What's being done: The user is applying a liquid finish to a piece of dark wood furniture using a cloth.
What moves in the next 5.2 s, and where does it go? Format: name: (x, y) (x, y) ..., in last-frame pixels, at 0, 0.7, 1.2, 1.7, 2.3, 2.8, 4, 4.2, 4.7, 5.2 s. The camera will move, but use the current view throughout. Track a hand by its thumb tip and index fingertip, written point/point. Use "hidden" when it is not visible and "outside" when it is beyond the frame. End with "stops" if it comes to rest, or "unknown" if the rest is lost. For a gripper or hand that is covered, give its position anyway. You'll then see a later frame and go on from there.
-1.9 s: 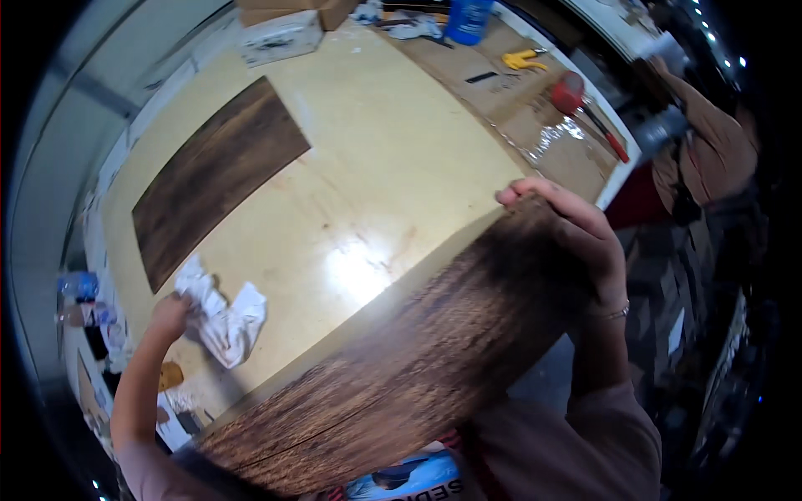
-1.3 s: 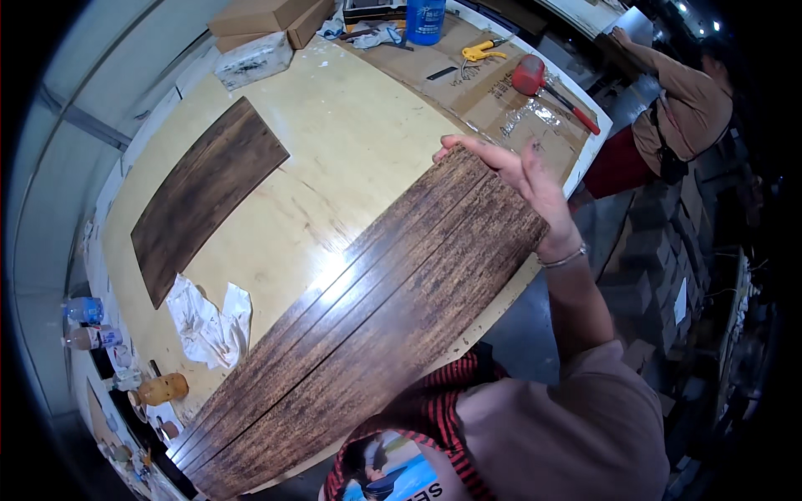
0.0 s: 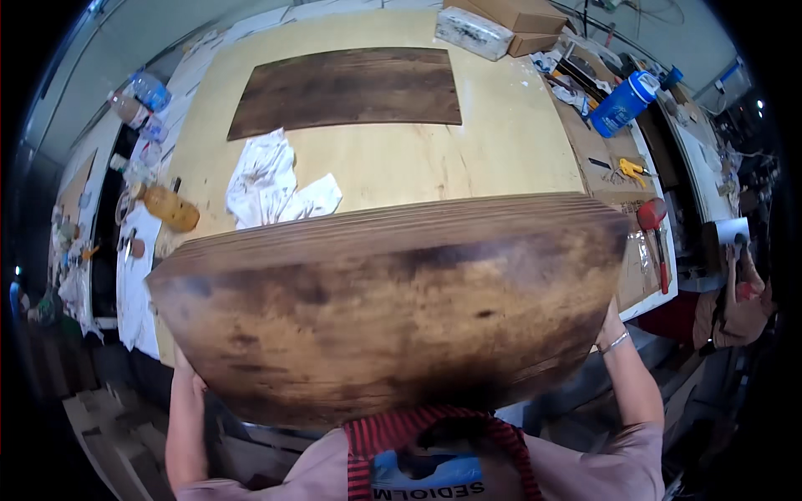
stack of dark wood panels: (395, 307) (381, 372) (365, 386) (368, 394) (367, 364) (363, 361) (368, 314) (394, 333) (398, 351) (402, 366)
left hand: (182, 321)/(207, 322) (207, 360)/(244, 360) (190, 329)/(216, 333) (202, 330)/(225, 350) (213, 312)/(230, 341) (198, 302)/(216, 322) (187, 231)/(194, 226) (248, 208)/(240, 210) (225, 190)/(227, 201) (181, 203)/(165, 191)
right hand: (586, 273)/(558, 286) (569, 294)/(539, 297) (573, 294)/(545, 306) (580, 292)/(559, 319) (566, 276)/(561, 304) (649, 289)/(606, 264) (661, 275)/(641, 240) (664, 282)/(647, 248) (663, 284)/(649, 247) (669, 289)/(657, 254)

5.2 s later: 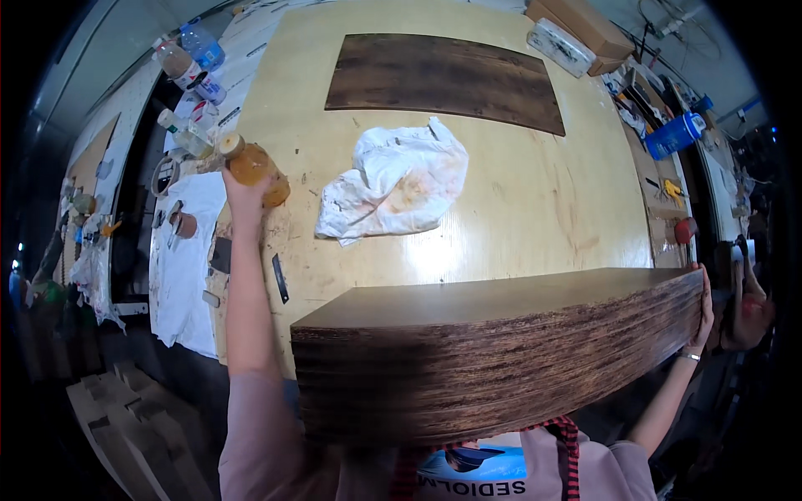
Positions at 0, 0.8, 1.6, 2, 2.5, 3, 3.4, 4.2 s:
stack of dark wood panels: (495, 351) hidden hidden hidden (487, 364) (484, 353) (501, 321) (661, 300)
stained white cloth: (399, 182) (399, 182) (399, 182) (399, 182) (399, 182) (401, 174) (224, 187) (668, 265)
bottle of amber liquid: (254, 170) (328, 230) (320, 241) (273, 181) (268, 160) (277, 164) stops
left hand: (271, 171)/(246, 155) (325, 246)/(326, 211) (314, 258)/(313, 222) (287, 185)/(263, 152) (273, 180)/(255, 160) (342, 210)/(340, 194) (82, 220)/(85, 154) (660, 344)/(683, 289)

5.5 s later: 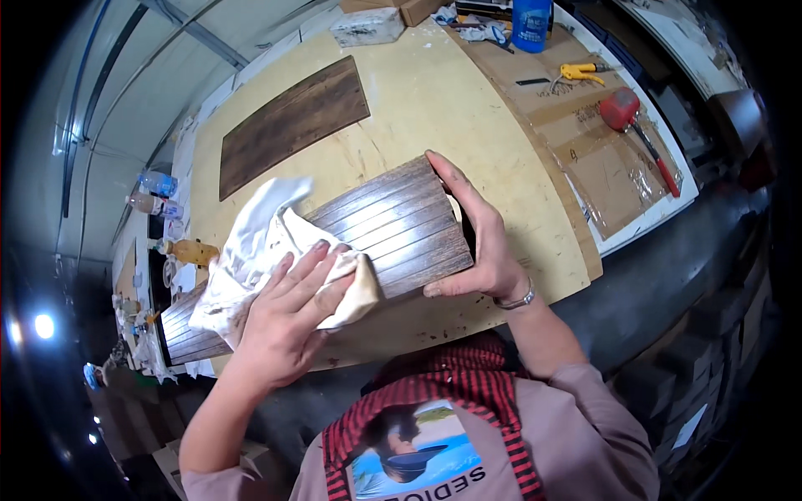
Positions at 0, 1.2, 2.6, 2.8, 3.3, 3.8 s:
stack of dark wood panels: (345, 244) (295, 290) (333, 253) (325, 255) (314, 270) (303, 268)
stained white cloth: (276, 261) (209, 339) (246, 302) (249, 299) (239, 323) (259, 324)
left hand: (340, 324)/(370, 268) (249, 338)/(243, 312) (318, 330)/(329, 288) (296, 319)/(306, 284) (258, 330)/(266, 306) (262, 319)/(263, 295)
right hand: (426, 287)/(434, 156) (452, 275)/(463, 144) (437, 278)/(440, 147) (433, 279)/(433, 148) (443, 276)/(444, 147) (442, 271)/(446, 143)

